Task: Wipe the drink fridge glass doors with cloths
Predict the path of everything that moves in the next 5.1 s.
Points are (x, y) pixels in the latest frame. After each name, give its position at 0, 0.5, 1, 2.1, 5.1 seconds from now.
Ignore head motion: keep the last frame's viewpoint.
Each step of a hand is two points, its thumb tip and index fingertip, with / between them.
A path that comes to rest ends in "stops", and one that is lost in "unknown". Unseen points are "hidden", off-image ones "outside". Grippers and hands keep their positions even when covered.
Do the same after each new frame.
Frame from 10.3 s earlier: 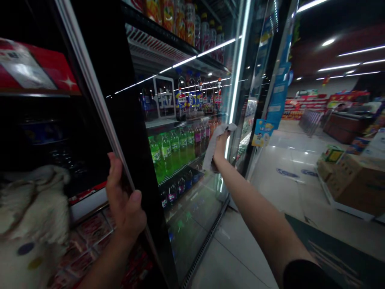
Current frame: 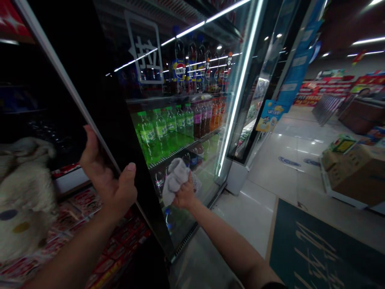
gray patterned cloth: (176, 180) (202, 140) (209, 115) (210, 137) (173, 200)
right hand: (169, 196)/(167, 183) (191, 148)/(198, 138) (198, 129)/(200, 116) (205, 134)/(208, 127) (153, 218)/(159, 207)

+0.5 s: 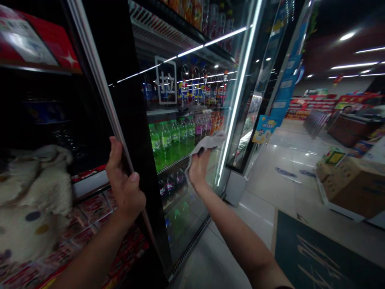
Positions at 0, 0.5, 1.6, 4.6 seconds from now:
gray patterned cloth: (205, 149) (212, 126) (212, 146) (175, 208)
left hand: (140, 172)/(118, 146) (137, 175)/(116, 146) (134, 174)/(119, 146) (149, 163)/(131, 140)
right hand: (194, 156)/(201, 147) (201, 139)/(203, 127) (207, 143)/(210, 137) (155, 226)/(161, 215)

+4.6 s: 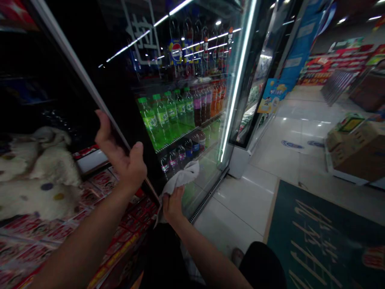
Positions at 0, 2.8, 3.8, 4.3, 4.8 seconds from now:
gray patterned cloth: (178, 181) (81, 158) stops
cream polka-dot cloth: (40, 178) (162, 201) (214, 207) (216, 200) (158, 114)
left hand: (139, 136)/(117, 114) (150, 184)/(148, 159) (179, 187)/(191, 167) (181, 180)/(187, 169) (107, 150)/(63, 107)
right hand: (162, 197)/(166, 188) (179, 195)/(178, 183) unknown

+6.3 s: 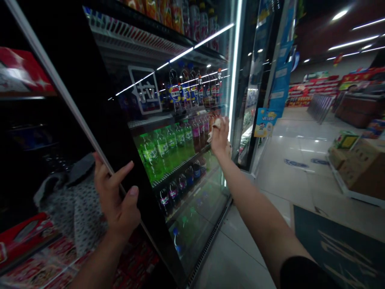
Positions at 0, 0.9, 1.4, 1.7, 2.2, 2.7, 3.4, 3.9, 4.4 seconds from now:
cream polka-dot cloth: (217, 130) (221, 139) (168, 185) (219, 146) (163, 198) (218, 155) (215, 158) (169, 203) (225, 154)
left hand: (137, 186)/(130, 164) (115, 194)/(131, 166) (118, 192)/(130, 166) (120, 193)/(131, 168) (121, 196)/(132, 170) (134, 191)/(133, 171) (132, 193)/(132, 172) (134, 191)/(133, 173) (132, 196)/(135, 175)
right hand: (216, 126)/(217, 116) (218, 132)/(217, 129) (156, 206)/(144, 197) (210, 148)/(209, 135) (145, 225)/(133, 213) (213, 154)/(218, 142) (204, 164)/(205, 150) (147, 225)/(147, 204) (220, 153)/(220, 143)

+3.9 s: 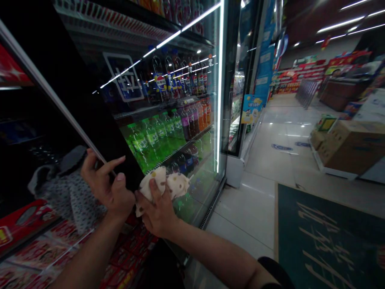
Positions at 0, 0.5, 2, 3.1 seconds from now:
cream polka-dot cloth: (161, 186) (213, 140) (196, 167) hidden
right hand: (142, 207)/(139, 188) (208, 140)/(207, 131) (188, 174)/(186, 163) unknown

